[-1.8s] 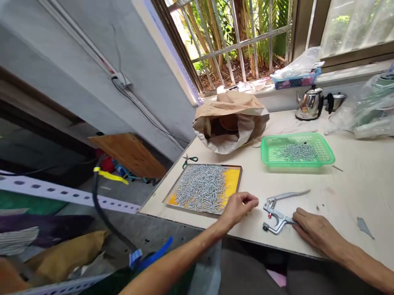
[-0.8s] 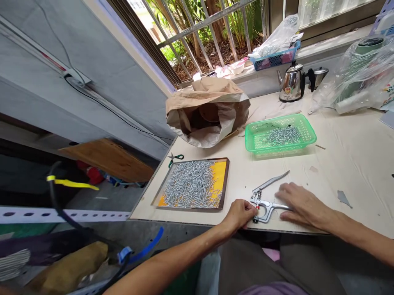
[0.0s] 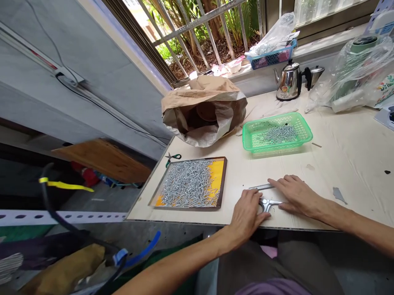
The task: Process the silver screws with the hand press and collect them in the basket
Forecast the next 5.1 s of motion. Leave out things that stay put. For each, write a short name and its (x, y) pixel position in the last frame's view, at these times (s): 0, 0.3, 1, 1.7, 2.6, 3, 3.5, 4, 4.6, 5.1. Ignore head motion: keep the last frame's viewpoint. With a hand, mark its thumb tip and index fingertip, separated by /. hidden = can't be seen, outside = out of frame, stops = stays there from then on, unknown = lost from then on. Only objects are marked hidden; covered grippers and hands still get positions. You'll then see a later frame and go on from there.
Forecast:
silver hand press pliers: (267, 202) (276, 201) (265, 199) (261, 189) (263, 199) (264, 200) (263, 200) (262, 203) (262, 203) (265, 202)
silver screw: hidden hidden hidden hidden (247, 192) (242, 192) (251, 205) (251, 210) (251, 211) hidden
left hand: (266, 210)/(263, 196) (280, 208)/(276, 187) (286, 212)/(292, 202) (215, 180)/(219, 181) (244, 193)/(246, 196) (240, 194)/(243, 199) (252, 202)/(251, 206) (257, 208)/(251, 213) (256, 210)/(251, 214) (264, 207)/(263, 191)
right hand: (280, 202)/(268, 182) (287, 205)/(279, 187) (284, 176)/(280, 177) (246, 199)/(249, 204) (284, 206)/(281, 209) (278, 205)/(278, 206) (279, 201)/(278, 209) (276, 205)/(276, 209) (278, 210)/(269, 180) (278, 209)/(272, 189)

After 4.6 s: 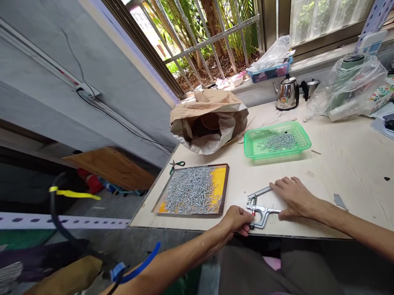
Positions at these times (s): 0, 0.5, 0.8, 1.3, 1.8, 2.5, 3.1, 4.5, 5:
silver hand press pliers: (263, 210) (267, 209) (276, 208) (275, 201) (259, 203) (257, 203) (262, 203) (262, 212) (270, 211)
silver screw: hidden hidden hidden hidden hidden hidden (248, 200) (251, 222) hidden
left hand: (258, 217)/(253, 221) (265, 214)/(264, 198) (277, 217)/(276, 193) (279, 206)/(279, 196) (289, 228)/(296, 224) (212, 184)/(216, 188) (244, 201)/(247, 202) (259, 220)/(252, 223) (272, 219)/(270, 194)
right hand: (280, 217)/(270, 186) (280, 216)/(273, 196) (288, 219)/(277, 194) (287, 205)/(280, 191) (257, 197)/(257, 200) (269, 162)/(262, 162) (275, 204)/(275, 210) (274, 216)/(265, 187) (277, 217)/(270, 197)

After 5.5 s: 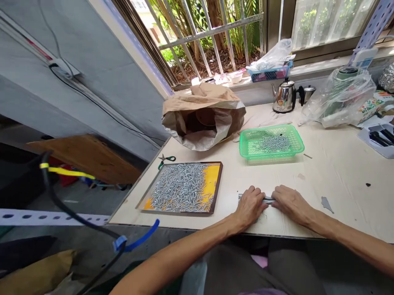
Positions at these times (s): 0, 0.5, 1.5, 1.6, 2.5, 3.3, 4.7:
silver hand press pliers: (266, 199) (255, 203) (253, 203) (255, 205) (253, 205) (254, 207) (267, 195)
left hand: (267, 204)/(264, 200) (276, 216)/(281, 210) (213, 181)/(216, 185) (212, 182)/(216, 186) (246, 210)/(241, 213) (246, 217)/(241, 219) (266, 199)/(264, 197)
right hand: (274, 200)/(276, 202) (273, 176)/(274, 180) (262, 177)/(256, 174) (263, 200)/(259, 197) (272, 210)/(264, 216) (263, 213)/(259, 194) (270, 196)/(274, 199)

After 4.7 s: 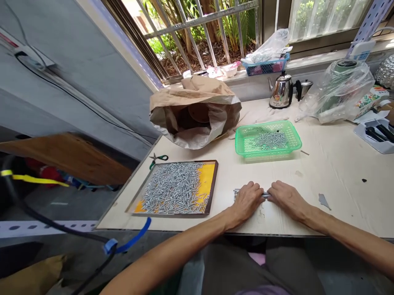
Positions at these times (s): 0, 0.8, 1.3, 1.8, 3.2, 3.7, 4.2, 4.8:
silver hand press pliers: (264, 194) (248, 200) (248, 199) (251, 199) (250, 211) (251, 212) (255, 210) (267, 208)
silver screw: hidden hidden hidden (214, 188) (240, 220) (240, 222) hidden hidden
left hand: (263, 198)/(261, 196) (268, 232)/(272, 231) (202, 192)/(202, 198) (212, 191)/(216, 192) (242, 220)/(235, 228) (241, 220)/(233, 229) (256, 216)/(255, 197) (268, 210)/(264, 211)
right hand: (267, 195)/(271, 197) (237, 203)/(240, 207) (234, 178)/(235, 183) (261, 205)/(261, 205) (262, 214)/(262, 214) (265, 217)/(257, 186) (266, 214)/(258, 192) (275, 207)/(275, 214)

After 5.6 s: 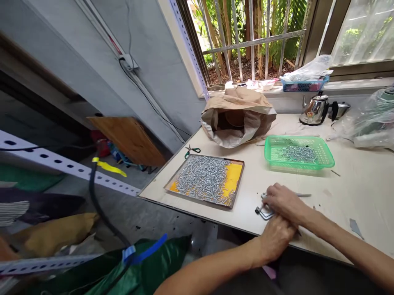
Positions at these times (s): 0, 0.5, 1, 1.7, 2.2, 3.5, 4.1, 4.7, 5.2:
silver hand press pliers: (274, 208) (272, 204) (273, 207) (277, 207) (278, 211) (276, 219) (291, 218) (277, 213) (275, 214)
silver screw: hidden hidden hidden hidden (264, 215) (265, 227) hidden hidden hidden
left hand: (294, 229)/(297, 226) (287, 221)/(290, 219) (235, 178)/(234, 187) (233, 182)/(236, 184) (265, 214)/(264, 218) (265, 226)/(260, 231) (290, 226)/(289, 212) (292, 226)/(296, 220) (301, 249)/(305, 248)
right hand: (272, 201)/(268, 205) (270, 169)/(265, 171) (283, 207)/(279, 210) (290, 210)/(288, 217) (295, 215)/(287, 221) (293, 229)/(287, 201) (300, 227)/(299, 216) (299, 212)/(296, 200) (263, 209)/(259, 198)

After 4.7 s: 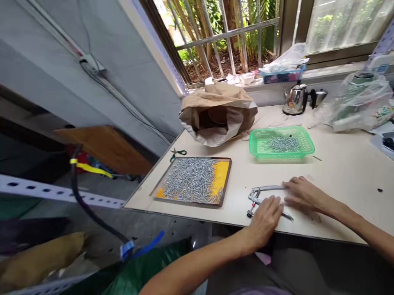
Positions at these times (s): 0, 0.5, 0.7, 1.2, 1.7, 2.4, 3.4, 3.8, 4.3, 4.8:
silver hand press pliers: (265, 202) (263, 203) (259, 202) (260, 204) (262, 203) (262, 205) (260, 208) (262, 209) (270, 209) (277, 205)
left hand: (279, 212)/(282, 205) (287, 231)/(291, 230) (245, 206)/(251, 201) (218, 186)/(218, 191) (218, 185)/(219, 190) (248, 208)/(250, 213) (255, 217)/(243, 219) (257, 217)/(243, 219) (270, 216)/(274, 194) (278, 209)/(276, 205)
right hand: (285, 198)/(281, 187) (251, 200)/(247, 190) (240, 198)/(235, 189) (271, 176)/(269, 177) (271, 205)/(272, 212) (280, 212)/(269, 215) (273, 213)/(270, 216) (274, 216)/(265, 186) (279, 217)/(267, 187) (285, 206)/(283, 209)

